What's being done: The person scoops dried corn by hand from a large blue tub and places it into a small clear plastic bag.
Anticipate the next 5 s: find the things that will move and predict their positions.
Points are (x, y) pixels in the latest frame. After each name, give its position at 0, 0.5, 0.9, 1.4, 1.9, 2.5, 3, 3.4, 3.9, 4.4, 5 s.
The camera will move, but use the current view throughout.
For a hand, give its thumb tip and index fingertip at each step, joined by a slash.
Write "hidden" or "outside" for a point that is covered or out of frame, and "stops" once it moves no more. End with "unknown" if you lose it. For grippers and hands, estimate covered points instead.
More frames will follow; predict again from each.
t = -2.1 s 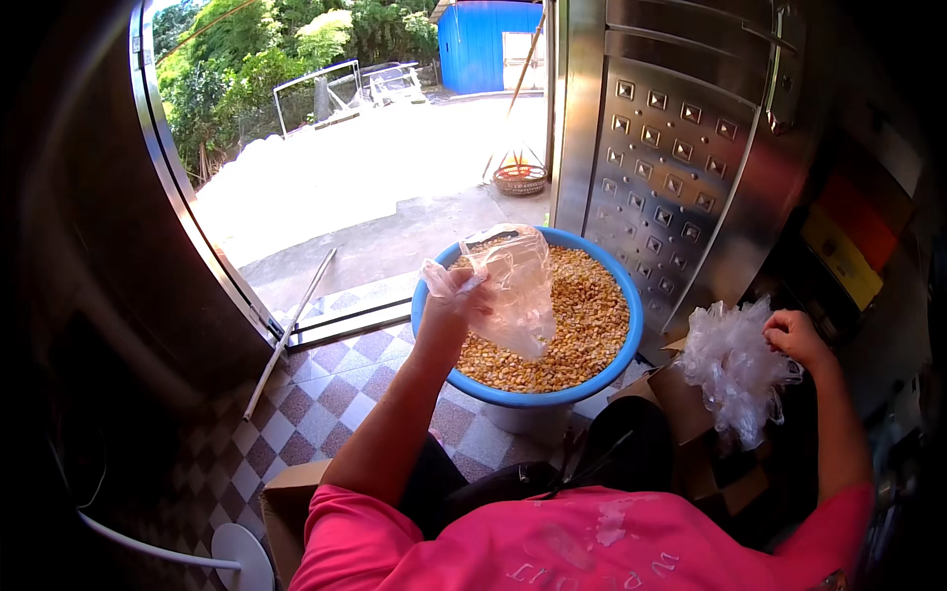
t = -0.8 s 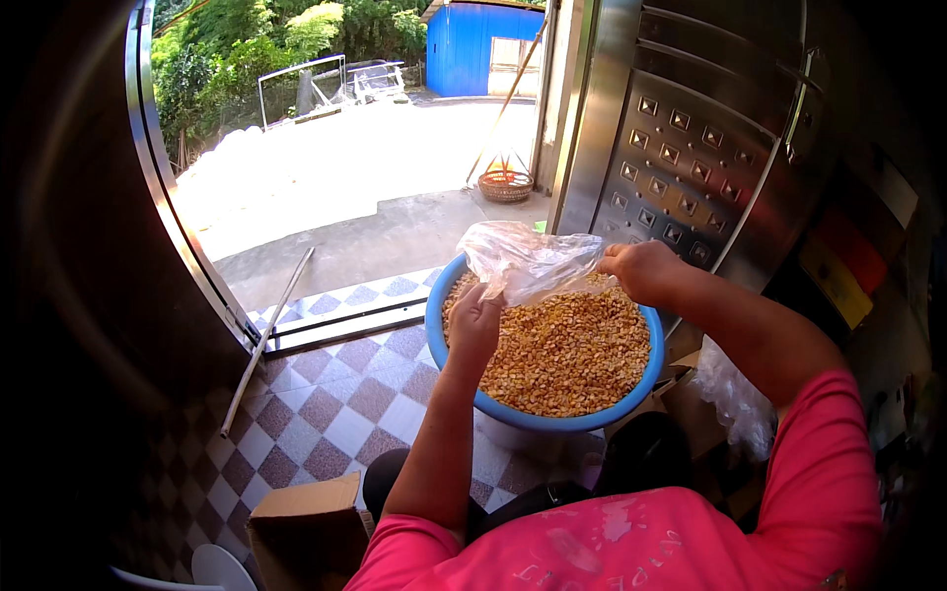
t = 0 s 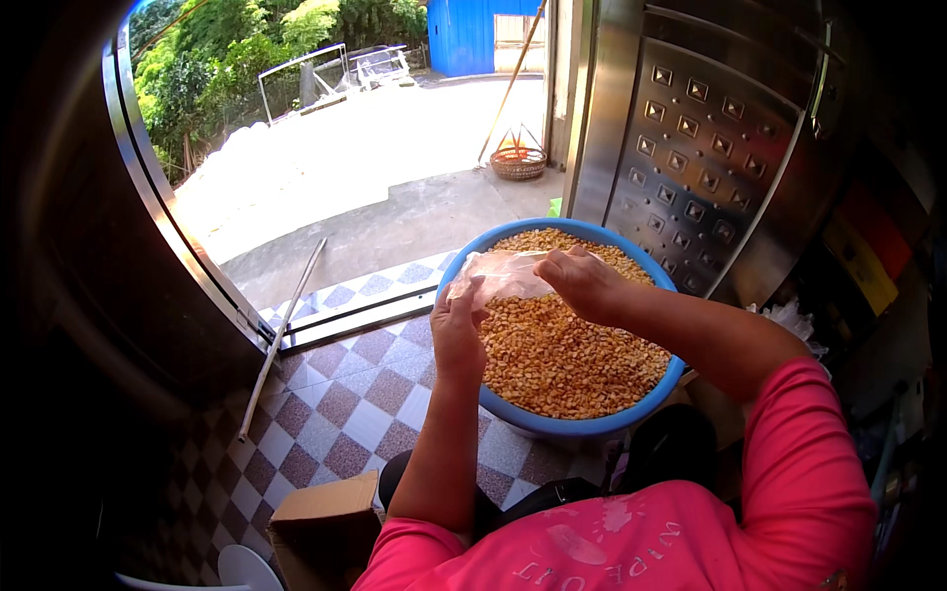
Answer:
clear plastic bag: (503, 275) (511, 275) (524, 264) (519, 255) (501, 279) (466, 244) (456, 248) (519, 268) (530, 270) (517, 275) (502, 279)
left hand: (472, 285)/(477, 274) (457, 293)/(449, 286) (501, 308)/(494, 281) (468, 284)/(478, 288) (445, 276)/(459, 280) (357, 275)/(367, 276) (385, 281)/(393, 268) (438, 271)/(451, 265) (483, 278)/(488, 277) (483, 287)/(489, 287) (471, 287)/(481, 287)
right hand: (555, 284)/(541, 273) (577, 285)/(567, 284) (579, 277)/(575, 279) (575, 279)/(560, 273) (519, 299)/(505, 298) (516, 344)/(504, 342) (483, 301)/(474, 279) (528, 313)/(517, 296) (571, 324)/(574, 311) (551, 274)/(556, 284) (519, 259)/(511, 258)

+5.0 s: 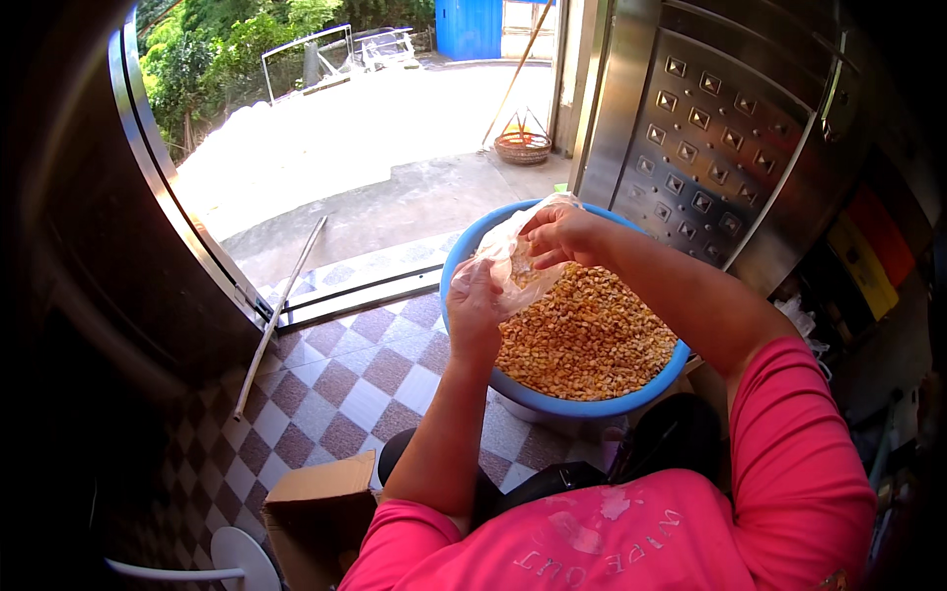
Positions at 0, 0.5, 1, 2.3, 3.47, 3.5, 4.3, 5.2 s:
clear plastic bag: (512, 257) (529, 251) (534, 252) (535, 250) (520, 254) (518, 254) (530, 253) (535, 253)
handful of dried corn kernels: hidden hidden hidden (596, 269) (545, 255) (544, 255) (528, 265) (529, 267)
right hand: (528, 238)/(520, 237) (596, 261)/(601, 254) (592, 275)/(598, 277) (587, 270)/(585, 268) (536, 238)/(531, 250) (534, 237)/(529, 248) (577, 248)/(573, 249) (595, 305)/(603, 302)

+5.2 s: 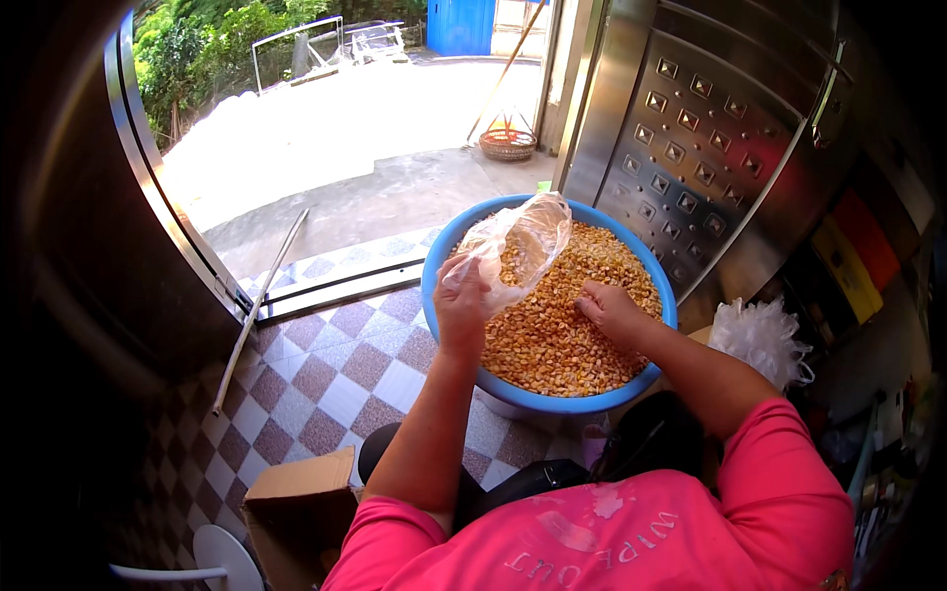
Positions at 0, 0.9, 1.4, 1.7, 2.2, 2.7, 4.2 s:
left hand: (472, 262)/(476, 257) (481, 264)/(479, 256) (478, 265)/(478, 261) (467, 261)/(473, 259) (462, 264)/(467, 259) (472, 265)/(475, 262) (457, 242)/(466, 248)
right hand: (578, 302)/(585, 299) (528, 201)/(521, 207) (539, 215)/(528, 222) (579, 245)/(577, 250) (551, 276)/(553, 264) (553, 246)/(550, 258) (492, 342)/(481, 330)

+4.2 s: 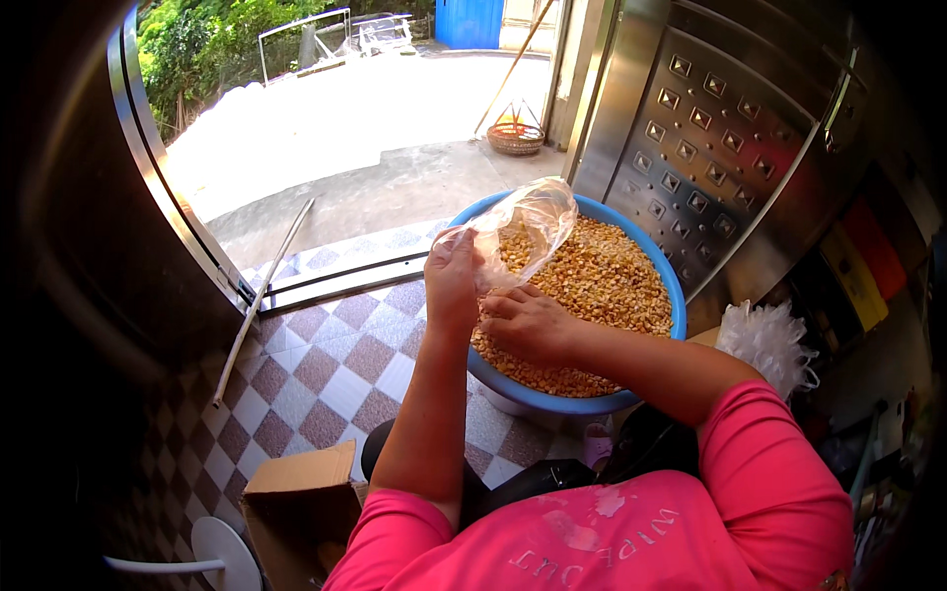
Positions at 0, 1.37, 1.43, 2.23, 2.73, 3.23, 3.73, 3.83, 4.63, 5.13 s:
clear plastic bag: (521, 232) (510, 250) (510, 249) (523, 243) (524, 246) (521, 247) (511, 248) (512, 248) (526, 249) (525, 245)
left hand: (467, 233)/(475, 240) (491, 264)/(489, 257) (491, 263)/(489, 256) (484, 259)/(486, 255) (485, 260)/(486, 256) (492, 263)/(490, 256) (493, 263)/(491, 254) (493, 262)/(490, 254) (480, 261)/(483, 257) (482, 259)/(484, 255)
right hand: (499, 337)/(488, 325) (531, 222)/(523, 224) (531, 218)/(524, 218) (576, 264)/(576, 259) (579, 300)/(589, 298) (553, 242)/(547, 250) (544, 201)/(534, 202) (545, 203)/(536, 201) (593, 254)/(596, 247) (579, 261)/(584, 269)

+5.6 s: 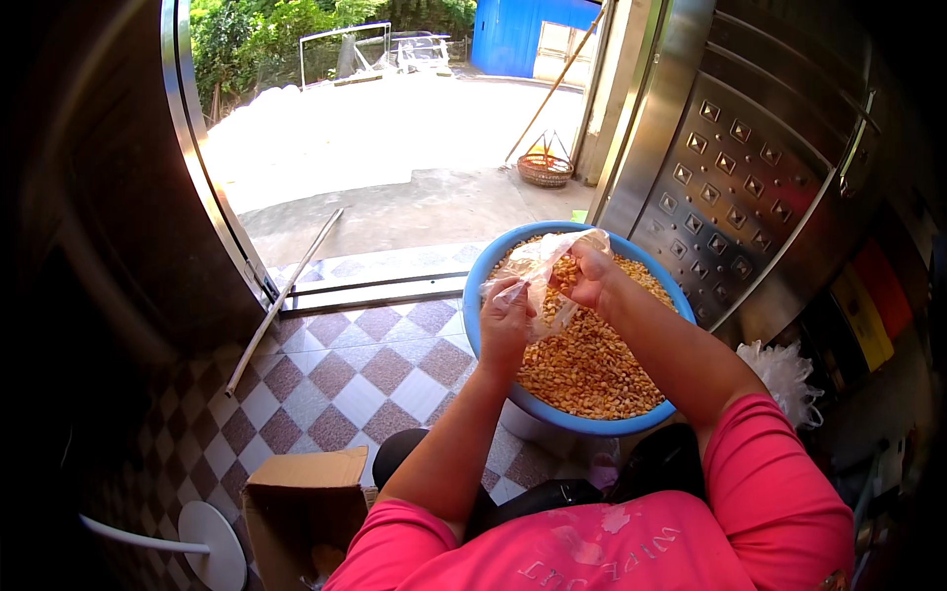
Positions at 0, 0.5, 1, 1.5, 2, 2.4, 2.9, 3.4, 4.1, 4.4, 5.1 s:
clear plastic bag: (543, 278) (546, 275) (559, 271) (559, 273) (556, 271) (545, 277) (551, 276) (564, 270) (562, 271) (562, 271) (549, 272)
right hand: (562, 245)/(553, 250) (569, 224)/(562, 222) (600, 314)/(602, 307) (607, 339)/(616, 333) (589, 266)/(583, 280) (560, 235)/(547, 235) (566, 238)/(558, 236) (623, 310)/(628, 308) (609, 338)/(618, 337) (617, 310)/(614, 320) (557, 242)/(548, 246)

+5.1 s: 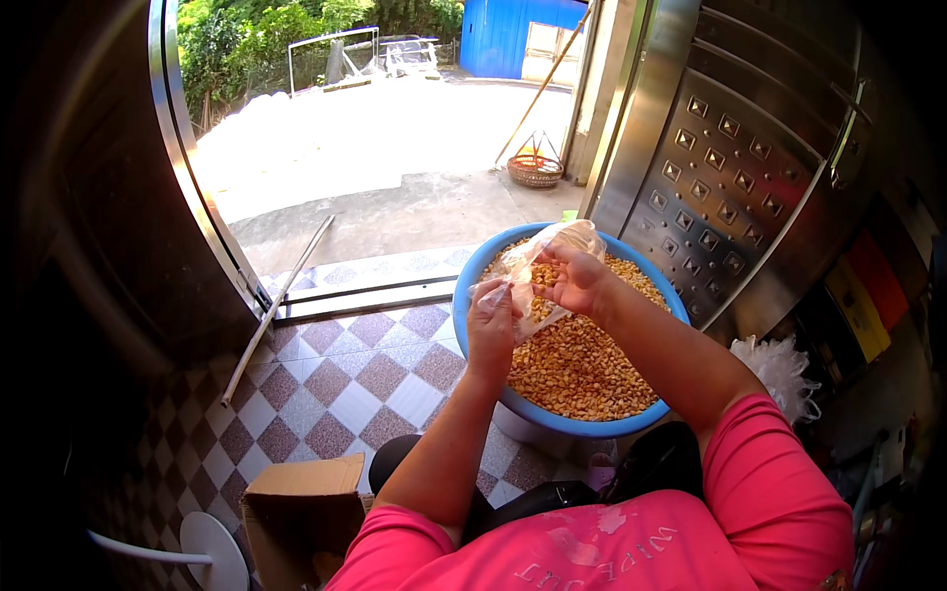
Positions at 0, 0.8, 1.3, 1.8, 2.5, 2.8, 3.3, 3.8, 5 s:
right hand: (546, 244)/(537, 249) (589, 285)/(584, 286) (562, 358)/(572, 342) (579, 307)/(575, 319) (542, 235)/(530, 239) (551, 253)/(543, 243) (647, 327)/(651, 323) (607, 377)/(622, 343) (563, 223)/(549, 230)

